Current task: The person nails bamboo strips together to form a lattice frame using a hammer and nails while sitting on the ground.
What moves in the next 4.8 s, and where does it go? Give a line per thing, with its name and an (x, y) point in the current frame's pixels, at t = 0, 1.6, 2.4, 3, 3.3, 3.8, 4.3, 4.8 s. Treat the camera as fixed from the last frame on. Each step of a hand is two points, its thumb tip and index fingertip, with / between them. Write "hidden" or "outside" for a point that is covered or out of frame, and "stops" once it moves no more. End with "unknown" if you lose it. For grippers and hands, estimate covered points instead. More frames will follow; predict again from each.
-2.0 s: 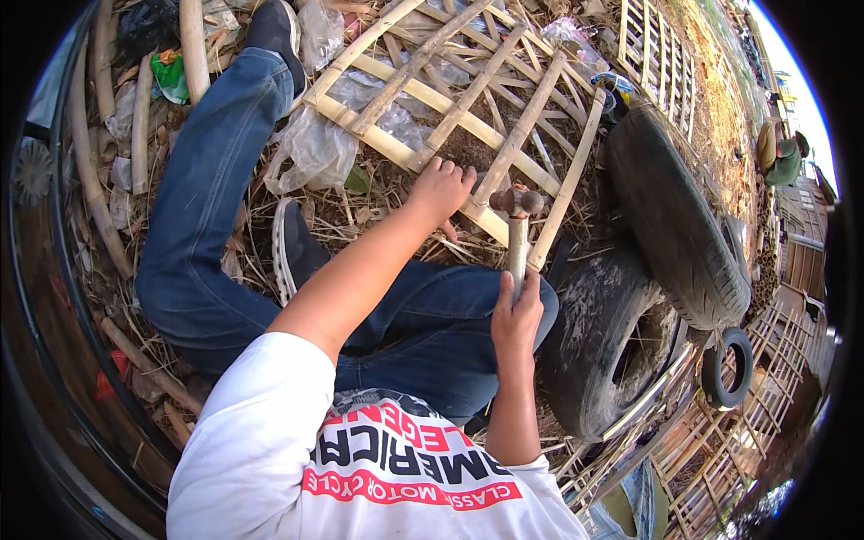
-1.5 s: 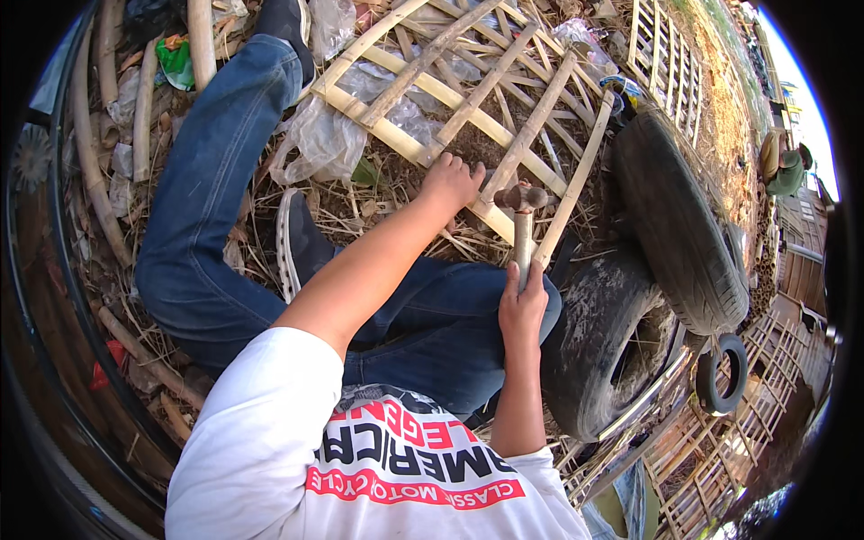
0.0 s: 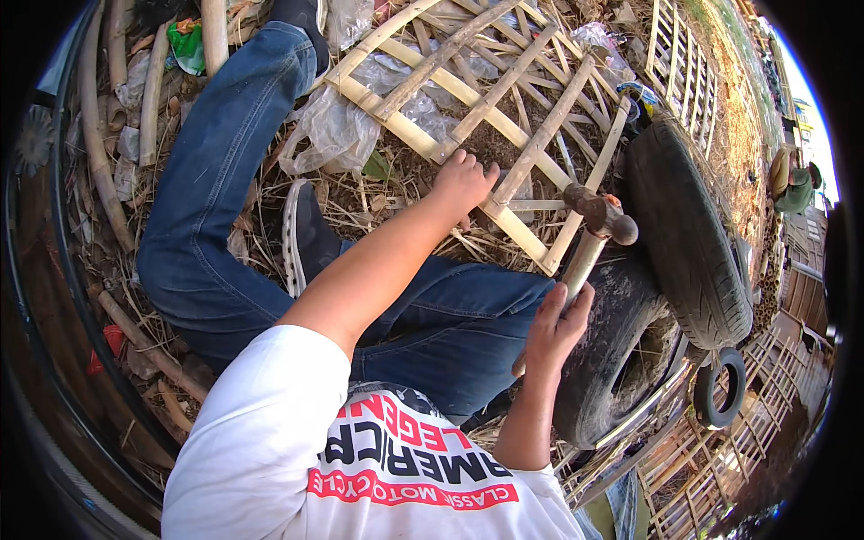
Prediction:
hammer with pale handle: (583, 259) (525, 243) (530, 246) (526, 244) (521, 245) (532, 244) (557, 252) (531, 243)
right hand: (559, 283)/(565, 279) (514, 277)/(531, 266) (517, 279)/(536, 269) (512, 281)/(535, 263) (512, 282)/(531, 266) (518, 276)/(534, 265) (536, 290)/(550, 277) (516, 277)/(537, 265)

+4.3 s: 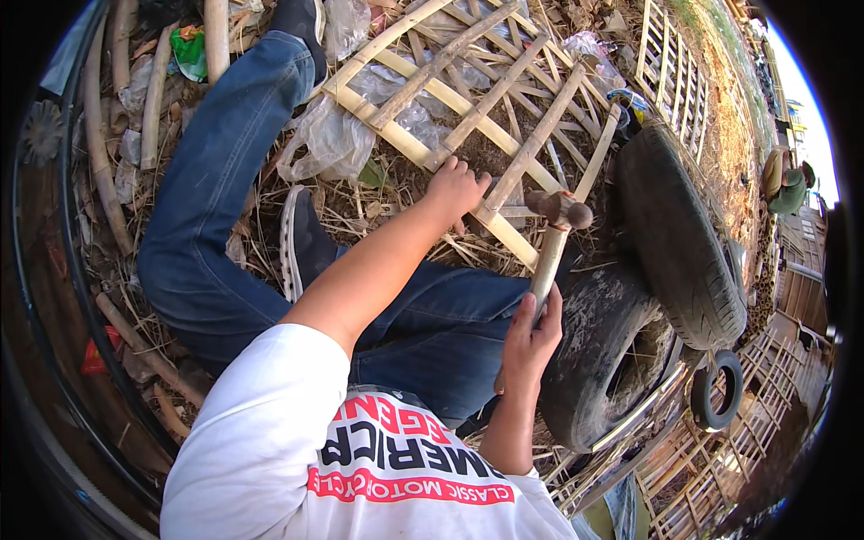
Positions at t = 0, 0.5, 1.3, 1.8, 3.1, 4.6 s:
hammer with pale handle: (549, 256) (524, 248) (499, 251) (527, 250) stops
right hand: (529, 294)/(543, 281) (509, 281)/(530, 270) (492, 288)/(512, 269) (510, 285)/(531, 270) (508, 286)/(529, 268) (507, 286)/(522, 277)

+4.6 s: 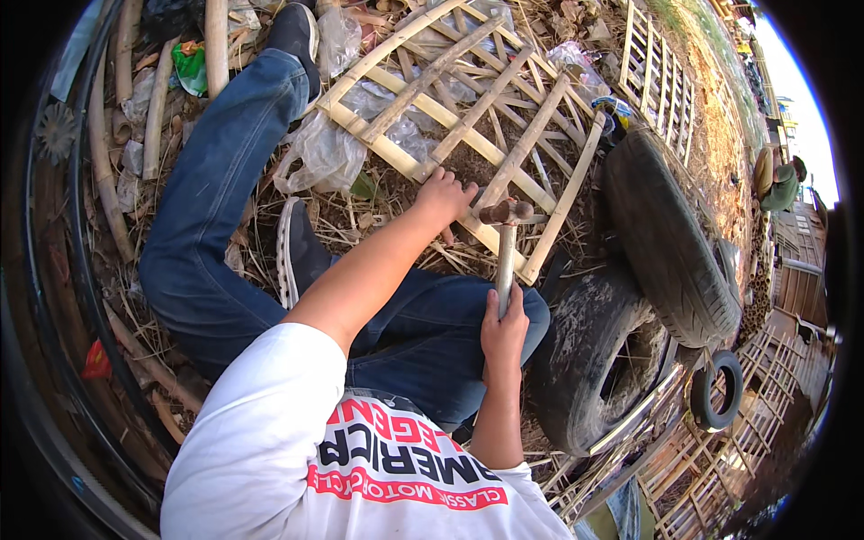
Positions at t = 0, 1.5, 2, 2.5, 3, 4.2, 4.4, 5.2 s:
hammer with pale handle: (506, 255) (547, 265) (497, 252) (523, 264) (497, 261) (542, 269) (498, 254) (528, 261)
right hand: (494, 291)/(509, 282) (511, 305)/(536, 290) (484, 297)/(506, 282) (498, 310)/(519, 293) (487, 305)/(504, 293) (508, 317)/(529, 302) (487, 302)/(509, 286) (498, 307)/(520, 291)

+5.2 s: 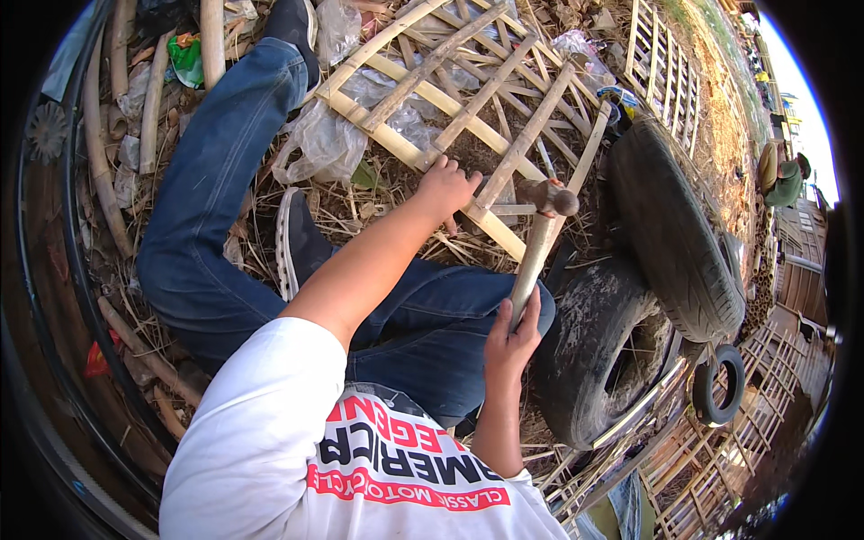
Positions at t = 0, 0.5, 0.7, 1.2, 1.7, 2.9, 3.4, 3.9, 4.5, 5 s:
hammer with pale handle: (535, 252) (500, 249) (516, 252) (508, 250) (538, 255) (524, 252) (499, 249) (531, 252) (518, 251) (499, 254)
right hand: (504, 300)/(527, 283) (488, 297)/(509, 280) (495, 304)/(515, 290) (492, 296)/(513, 281) (509, 313)/(529, 298) (498, 301)/(523, 283) (486, 295)/(506, 279) (501, 303)/(527, 284) (496, 303)/(513, 289) (486, 305)/(510, 286)

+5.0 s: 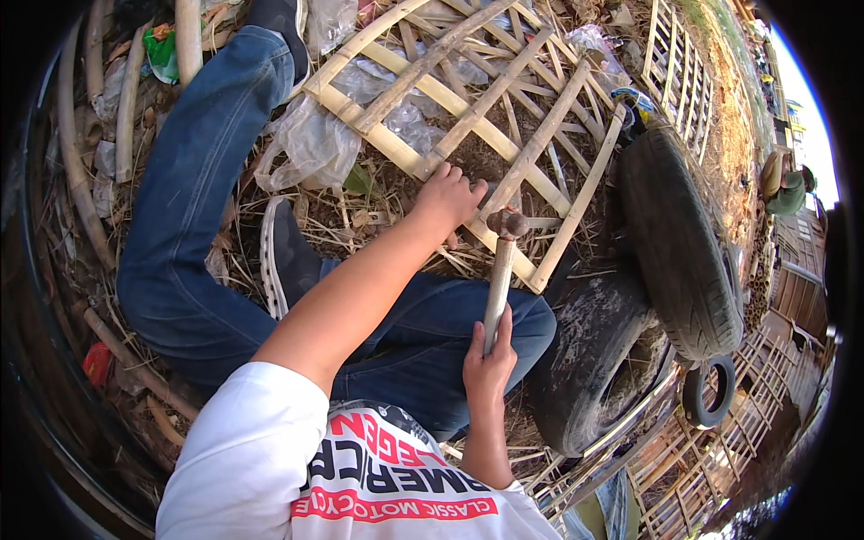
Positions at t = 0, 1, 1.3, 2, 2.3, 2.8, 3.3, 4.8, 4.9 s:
hammer with pale handle: (501, 270) (520, 274) (507, 269) (537, 279) (509, 271) (576, 287) (486, 272) (530, 279) (534, 282)
right hand: (484, 324)/(510, 304) (493, 325)/(519, 307) (488, 317)/(508, 300) (498, 329)/(526, 310) (488, 320)/(510, 303) (532, 346)/(557, 325) (475, 327)/(496, 309) (498, 333)/(511, 321) (502, 335)/(514, 322)

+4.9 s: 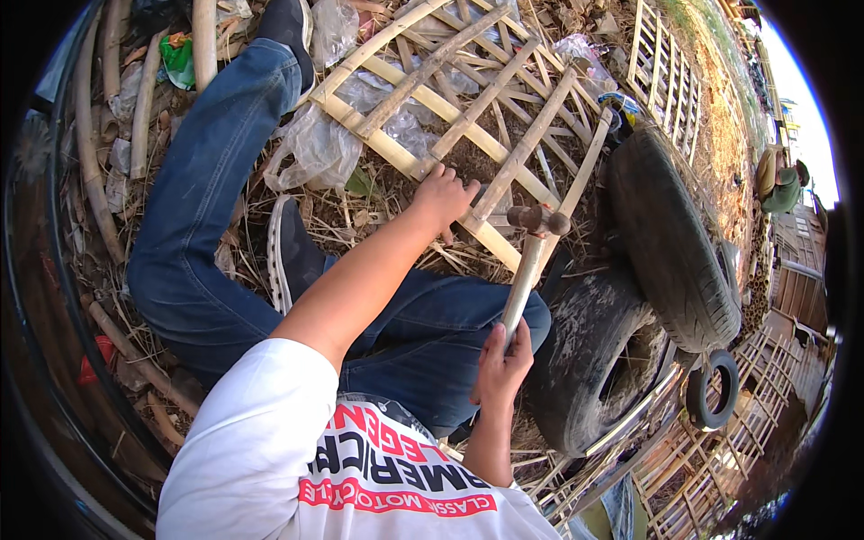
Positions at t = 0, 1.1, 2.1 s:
hammer with pale handle: (527, 274) (514, 268) (498, 264)
right hand: (498, 325)/(509, 314) (494, 321)/(500, 310) (482, 316)/(495, 306)

